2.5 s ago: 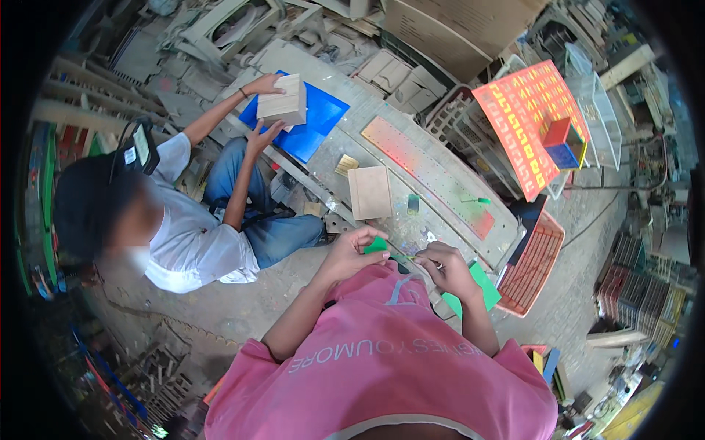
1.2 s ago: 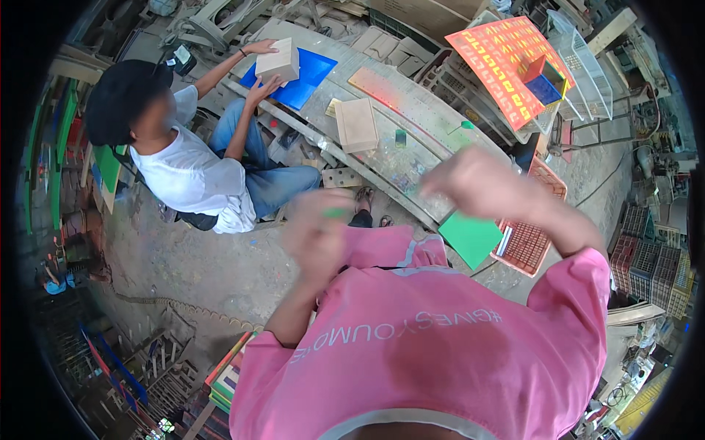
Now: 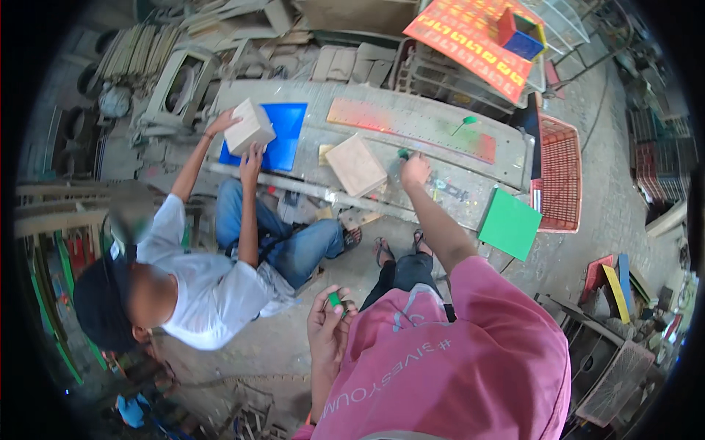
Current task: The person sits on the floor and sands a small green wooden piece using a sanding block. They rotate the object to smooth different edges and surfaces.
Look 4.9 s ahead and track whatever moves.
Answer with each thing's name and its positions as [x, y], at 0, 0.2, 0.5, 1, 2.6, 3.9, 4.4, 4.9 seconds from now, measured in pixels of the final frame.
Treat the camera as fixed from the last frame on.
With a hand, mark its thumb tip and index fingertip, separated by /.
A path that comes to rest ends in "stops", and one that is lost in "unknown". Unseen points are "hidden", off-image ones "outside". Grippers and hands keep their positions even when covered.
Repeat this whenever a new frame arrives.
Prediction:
small green wooden piece: [334, 299] [340, 280] [406, 249] [498, 242] [271, 415] [250, 410] [256, 417] [263, 427]
small sanding block: [404, 154] [412, 158] hidden hidden outside outside outside outside
left hand: [338, 307]/[333, 286] [345, 290]/[341, 266] [405, 262]/[409, 236] [494, 256]/[499, 230] [297, 430]/[259, 405] [268, 423]/[234, 399] [271, 435]/[228, 390] outside/[227, 397]
right hand: [401, 161]/[413, 156] [404, 160]/[406, 163] [443, 256]/[443, 252] [469, 288]/[464, 280] [301, 413]/[279, 436] [248, 408]/[237, 414] [270, 417]/[258, 427] [265, 417]/[257, 421]

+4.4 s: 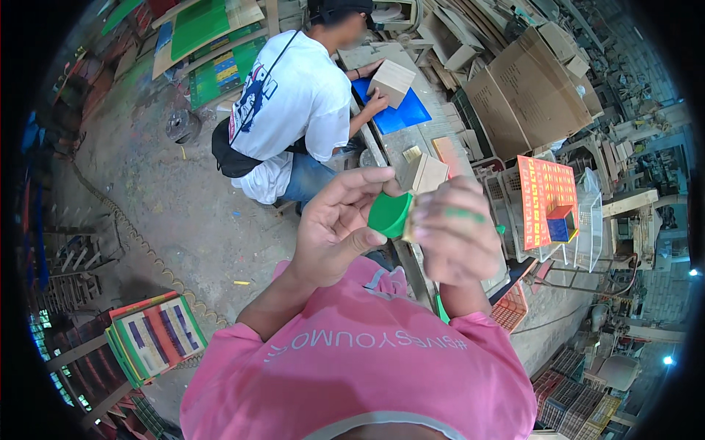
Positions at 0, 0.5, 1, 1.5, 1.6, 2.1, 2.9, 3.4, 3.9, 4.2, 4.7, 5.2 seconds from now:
small green wooden piece: [390, 214] [389, 229] [384, 236] [388, 232] [387, 226] [366, 196] [367, 186] [380, 190] [400, 192] [374, 192] [380, 216] [386, 218]
small sanding block: [411, 220] [415, 199] [402, 247] [423, 193] [413, 220] [381, 199] [381, 191] [440, 153] [436, 153] [433, 191] [394, 220] [399, 230]
left hand: [382, 245]/[382, 170] [379, 256]/[388, 172] [374, 268]/[386, 185] [376, 268]/[383, 179] [378, 265]/[382, 177] [373, 232]/[363, 172] [368, 214]/[364, 166] [370, 210]/[380, 169] [392, 202]/[385, 174] [357, 177]/[379, 173] [369, 191]/[391, 194] [373, 190]/[397, 191]
right hand: [421, 224]/[416, 220] [426, 219]/[424, 214] [419, 240]/[414, 242] [424, 227]/[419, 213] [416, 239]/[411, 225] [398, 227]/[385, 205] [399, 209]/[387, 189] [436, 164]/[433, 149] [423, 172]/[429, 154] [414, 194]/[416, 178] [406, 240]/[394, 217] [412, 254]/[398, 240]

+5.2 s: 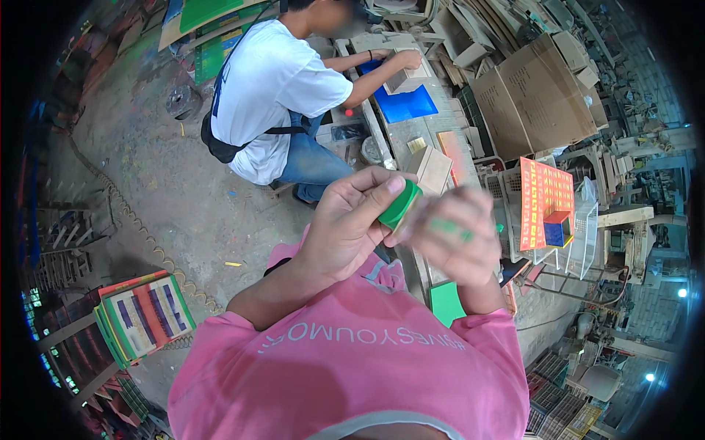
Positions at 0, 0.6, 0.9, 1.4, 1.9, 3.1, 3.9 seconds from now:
small green wooden piece: [400, 205] [399, 204] [400, 209] [401, 221] [400, 226] [401, 211] [402, 201]
small sanding block: [412, 218] [417, 197] [415, 213] [425, 216] [444, 176] [417, 195] [414, 212]
left hand: [389, 174]/[412, 177] [389, 177]/[416, 178] [392, 184]/[414, 173] [395, 199]/[411, 165] [393, 199]/[409, 162] [392, 191]/[395, 194] [392, 182]/[398, 186]
right hand: [422, 244]/[411, 227] [421, 239]/[414, 219] [419, 245]/[411, 229] [418, 247]/[415, 242] [443, 204]/[441, 193] [423, 233]/[413, 215] [413, 240]/[406, 236]

